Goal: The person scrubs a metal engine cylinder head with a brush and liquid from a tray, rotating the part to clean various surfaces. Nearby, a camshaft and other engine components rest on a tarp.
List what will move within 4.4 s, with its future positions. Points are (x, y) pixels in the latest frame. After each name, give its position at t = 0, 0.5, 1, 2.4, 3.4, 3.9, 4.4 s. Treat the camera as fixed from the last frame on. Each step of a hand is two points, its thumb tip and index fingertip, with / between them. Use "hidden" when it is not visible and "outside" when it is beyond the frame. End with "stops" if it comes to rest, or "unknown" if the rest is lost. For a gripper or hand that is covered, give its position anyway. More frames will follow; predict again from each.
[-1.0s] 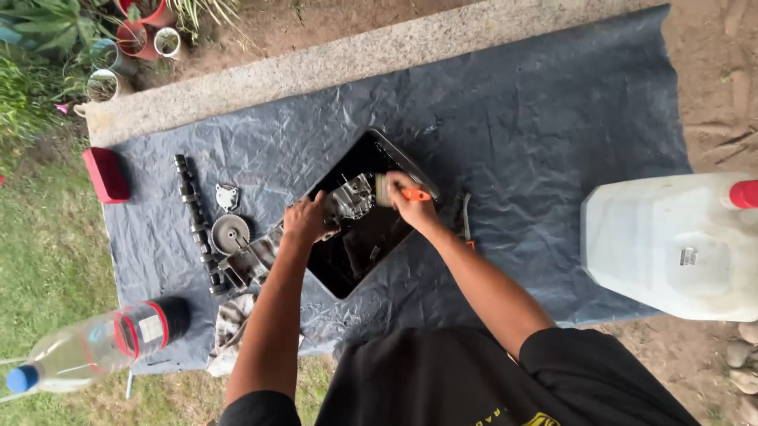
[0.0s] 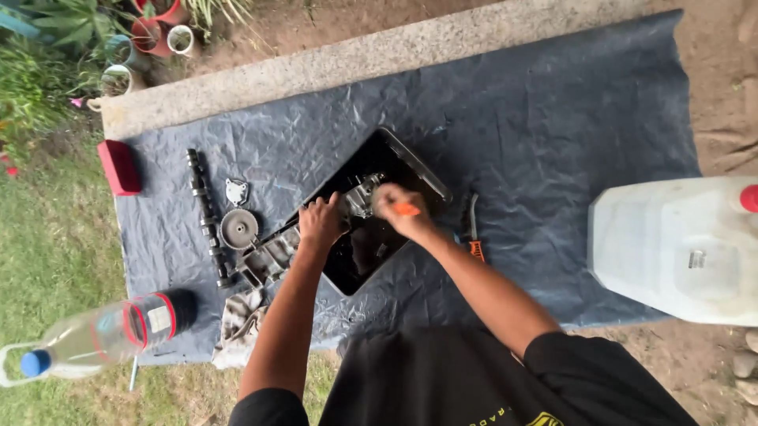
orange-handled paintbrush: (396, 206) (397, 200) (394, 200) (391, 216) (378, 228) (421, 208) (418, 211)
left hand: (349, 230)/(336, 197) (337, 219)/(340, 203) (335, 218)/(339, 202) (335, 217)/(338, 202) (337, 226)/(339, 205) (338, 225)/(336, 204) (365, 233)/(334, 205)
right hand: (378, 201)/(376, 197) (382, 198)/(378, 189) (385, 199)/(378, 189) (378, 211)/(374, 199) (373, 229)/(366, 222) (404, 206)/(413, 192) (437, 198)/(434, 202)

